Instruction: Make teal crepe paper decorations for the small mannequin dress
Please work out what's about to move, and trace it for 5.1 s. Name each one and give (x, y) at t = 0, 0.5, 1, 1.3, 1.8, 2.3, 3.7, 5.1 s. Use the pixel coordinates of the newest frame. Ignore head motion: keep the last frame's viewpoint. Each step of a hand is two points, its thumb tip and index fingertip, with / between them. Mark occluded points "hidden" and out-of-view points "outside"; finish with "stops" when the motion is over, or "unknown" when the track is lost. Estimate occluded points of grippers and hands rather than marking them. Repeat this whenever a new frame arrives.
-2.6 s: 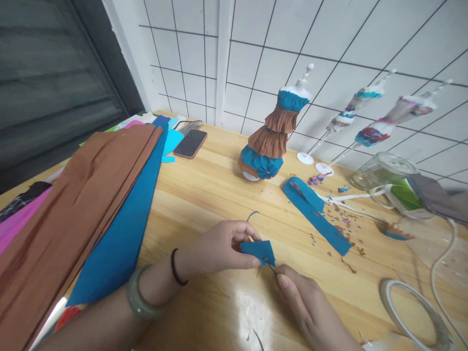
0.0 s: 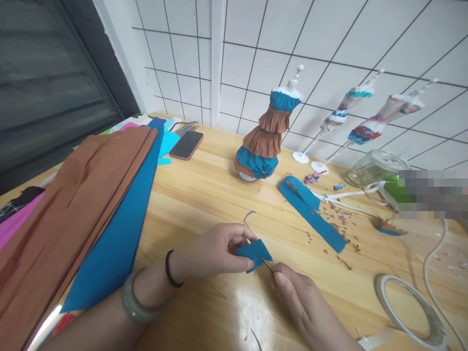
small teal crepe paper piece: (255, 253) (257, 259) (258, 262) (259, 264) (261, 264) (263, 266) stops
left hand: (256, 267)/(262, 251) (262, 276)/(268, 253) unknown

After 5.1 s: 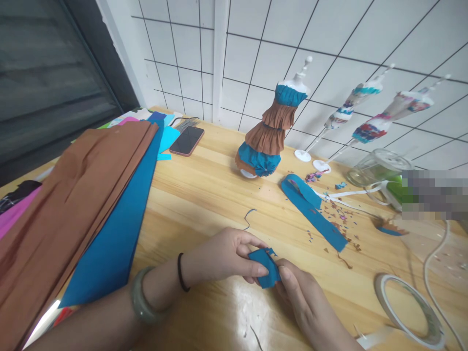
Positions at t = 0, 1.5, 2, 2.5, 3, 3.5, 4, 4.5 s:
small teal crepe paper piece: (266, 266) (263, 263) (261, 262) (258, 260) (258, 258) stops
left hand: (272, 274)/(271, 251) (262, 267)/(266, 245) (261, 267)/(265, 242) (258, 263)/(262, 237) (257, 259)/(259, 235) (257, 258)/(260, 231) (263, 264)/(266, 234) (258, 261)/(266, 232)

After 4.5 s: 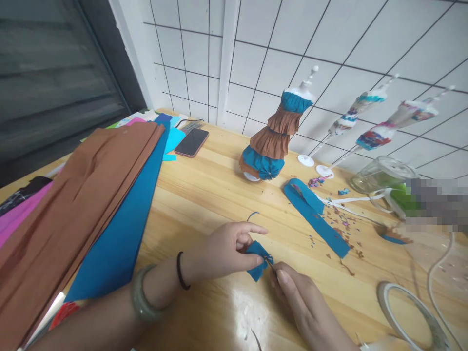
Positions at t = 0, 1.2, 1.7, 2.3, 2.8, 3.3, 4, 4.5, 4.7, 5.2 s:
right hand: (278, 272)/(285, 299) (278, 266)/(275, 290) (278, 267)/(279, 293) (278, 267)/(277, 294) (276, 267)/(276, 291) (278, 267)/(278, 294) stops

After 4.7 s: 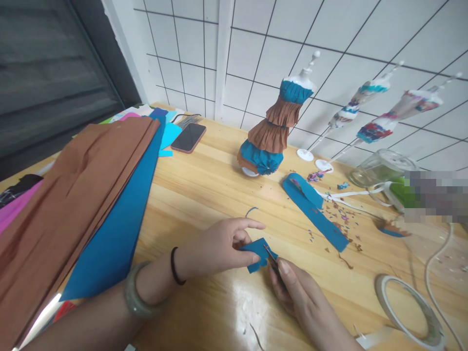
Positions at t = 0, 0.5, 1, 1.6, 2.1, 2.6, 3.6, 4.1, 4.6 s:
left hand: (260, 261)/(266, 229) (258, 258)/(265, 227) (258, 258)/(265, 227) (257, 257)/(264, 227) (258, 257)/(264, 227) (260, 261)/(267, 231) (259, 260)/(266, 231) (256, 256)/(263, 228) (255, 249)/(261, 220)

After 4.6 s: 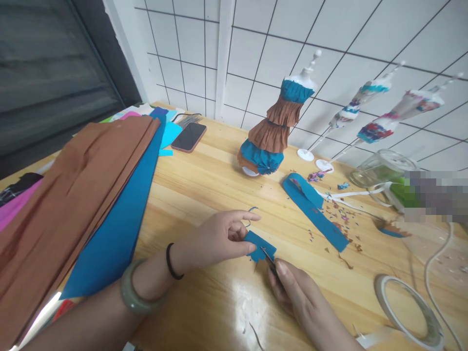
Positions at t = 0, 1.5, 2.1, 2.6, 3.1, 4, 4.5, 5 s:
small teal crepe paper piece: (260, 247) (260, 246) (260, 246) (261, 246) (259, 250) (262, 256) (262, 256) (263, 263)
left hand: (255, 249)/(261, 219) (258, 247)/(260, 215) (256, 248)/(261, 220) (255, 250)/(260, 222) (257, 257)/(264, 228) (264, 270)/(269, 237) (263, 257)/(266, 226) (267, 263)/(269, 229)

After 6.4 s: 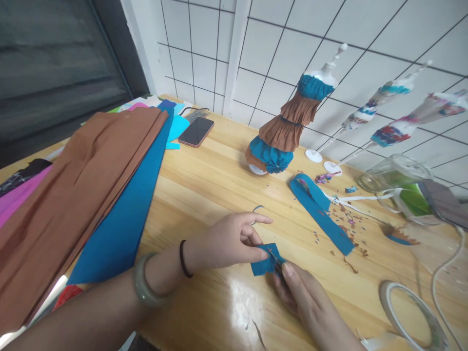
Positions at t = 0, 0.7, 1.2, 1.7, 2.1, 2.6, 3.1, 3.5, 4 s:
small teal crepe paper piece: (266, 259) (265, 256) (272, 259) (273, 263) stops
left hand: (270, 259)/(274, 224) (268, 255)/(271, 220) (272, 263)/(275, 228) (274, 267)/(276, 234) stops
right hand: (281, 265)/(278, 291) (281, 265)/(278, 291) (282, 263)/(287, 290) (282, 262)/(288, 292) (282, 262)/(289, 293) (283, 261)/(287, 291) (283, 260)/(281, 288) (282, 260)/(286, 289) (283, 262)/(289, 293)

